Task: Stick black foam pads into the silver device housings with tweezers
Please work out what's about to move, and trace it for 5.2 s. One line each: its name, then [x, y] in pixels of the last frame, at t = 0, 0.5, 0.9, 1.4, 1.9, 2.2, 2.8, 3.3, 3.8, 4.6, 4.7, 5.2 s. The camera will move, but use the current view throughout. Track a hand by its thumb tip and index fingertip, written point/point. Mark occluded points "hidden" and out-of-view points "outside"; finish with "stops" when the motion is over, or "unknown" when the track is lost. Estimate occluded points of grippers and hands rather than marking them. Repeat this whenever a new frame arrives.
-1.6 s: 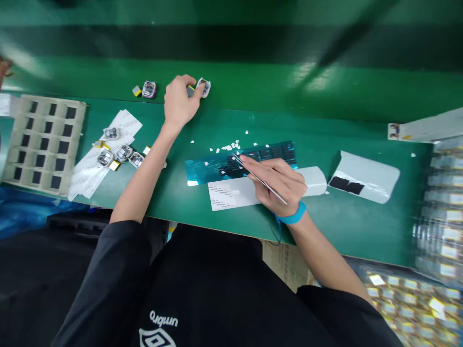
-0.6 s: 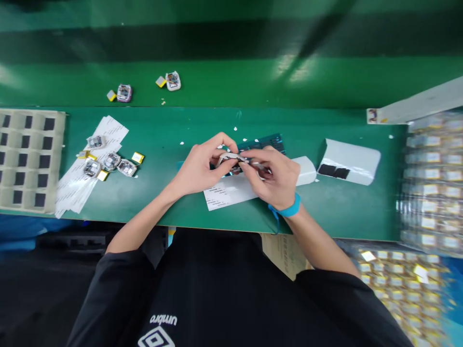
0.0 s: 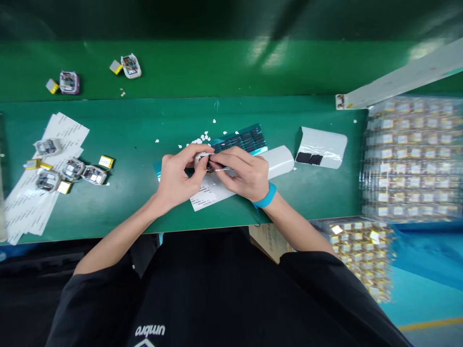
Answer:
metal tweezers: [224, 169] [227, 171] [229, 167] [221, 179] [237, 158] [244, 162] [227, 170] [245, 152] [240, 158] [238, 156] [240, 156] [251, 149]
silver device housing with yellow battery: [203, 161] [205, 167] [204, 168] [205, 166] [210, 176] [205, 204] [191, 198] [192, 191] [208, 186] [209, 185] [209, 183] [208, 190]
left hand: [213, 157]/[213, 155] [214, 163]/[215, 163] [216, 163]/[214, 162] [211, 163]/[206, 161] [214, 171]/[211, 167] [208, 201]/[215, 200] [194, 200]/[203, 197] [196, 188]/[200, 181] [222, 192]/[217, 171] [221, 190]/[217, 169] [217, 186]/[217, 170] [208, 191]/[215, 176]
right hand: [214, 163]/[206, 160] [225, 159]/[212, 158] [232, 153]/[216, 142] [224, 163]/[206, 159] [211, 170]/[214, 170] [237, 152]/[230, 178] [216, 175]/[212, 188] [236, 153]/[224, 162] [228, 163]/[221, 171] [228, 160]/[220, 168] [228, 161]/[220, 170] [242, 152]/[225, 161]

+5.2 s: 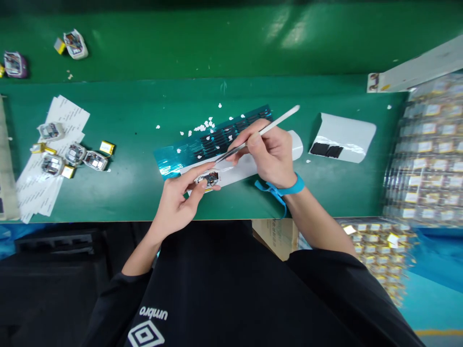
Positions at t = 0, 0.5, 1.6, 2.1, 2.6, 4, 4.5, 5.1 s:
metal tweezers: [258, 134] [231, 144] [237, 159] [232, 168] [233, 166] [235, 164] [236, 163] [270, 135]
silver device housing with yellow battery: [208, 179] [187, 177] [186, 118] [189, 131] [196, 129] [102, 30] stops
silver device housing with yellow battery: [96, 161] [96, 161] [96, 161] [96, 161] [96, 161] [96, 161] [99, 163] [202, 116]
left hand: [208, 180]/[216, 165] [192, 168]/[204, 164] [190, 124]/[175, 126] [193, 135]/[171, 139] [202, 132]/[192, 118] [101, 157]/[86, 148] [112, 170]/[101, 152] [209, 106]/[202, 110]
right hand: [246, 137]/[228, 148] [217, 150]/[210, 151] [225, 155]/[209, 149] [216, 163]/[202, 156] [217, 161]/[204, 152] [221, 155]/[209, 151] [220, 155]/[208, 151] [258, 137]/[241, 142]

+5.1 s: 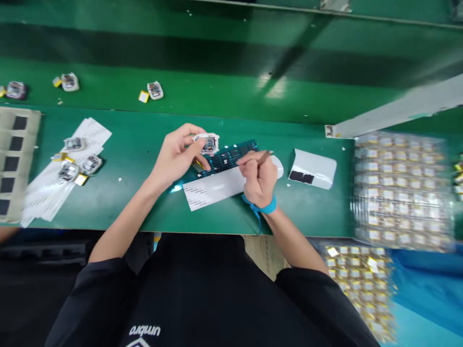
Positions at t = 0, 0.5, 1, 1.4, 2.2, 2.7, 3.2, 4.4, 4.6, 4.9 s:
metal tweezers: [257, 162] [241, 179] [238, 179] [239, 184] [242, 172] [229, 184] [243, 174] [226, 176] [225, 178] [223, 179]
silver device housing with yellow battery: [208, 144] [218, 164] [213, 172] [213, 172] [211, 170] [212, 169] [216, 172] [197, 208] stops
left hand: [214, 137]/[208, 139] [220, 163]/[226, 159] [218, 170]/[224, 170] [220, 169]/[222, 174] [213, 169]/[219, 170] [213, 168]/[216, 165] [217, 168]/[211, 172] [194, 209]/[203, 207] stops
right hand: [248, 163]/[236, 165] [225, 166]/[222, 161] [222, 169]/[218, 166] [226, 169]/[218, 163] [232, 163]/[221, 160] [230, 171]/[215, 164] [226, 167]/[213, 161] [214, 173]/[214, 192] [214, 176]/[216, 197] [212, 179]/[214, 197]

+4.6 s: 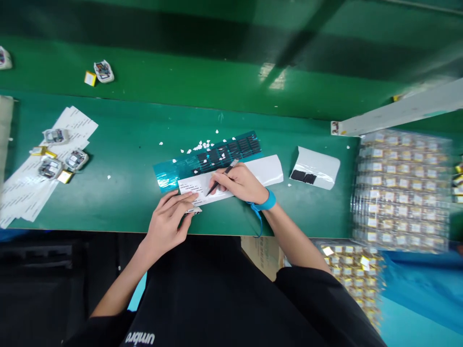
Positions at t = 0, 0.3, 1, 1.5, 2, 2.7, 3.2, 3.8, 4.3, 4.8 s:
metal tweezers: [222, 177] [220, 178] [241, 166] [239, 166] [247, 164] [223, 172] [230, 170] [257, 165] [232, 179] [224, 180]
silver device housing with yellow battery: [192, 208] [192, 208] [207, 192] [211, 193] [206, 192] hidden hidden [147, 103] [198, 148] [192, 150]
left hand: [189, 209]/[198, 209] [189, 209]/[198, 206] [211, 199]/[221, 180] [213, 201]/[224, 176] [202, 192]/[213, 180] [194, 184]/[201, 183] [198, 187]/[207, 187] [162, 122]/[162, 122] [200, 146]/[191, 152] [195, 153]/[189, 152]
right hand: [210, 175]/[212, 197] [207, 179]/[210, 196] [229, 164]/[223, 176] [225, 167]/[219, 181] [233, 163]/[220, 175] [210, 170]/[203, 170] [218, 166]/[207, 161] [244, 163]/[238, 151] [219, 177]/[214, 169] [208, 182]/[202, 172]

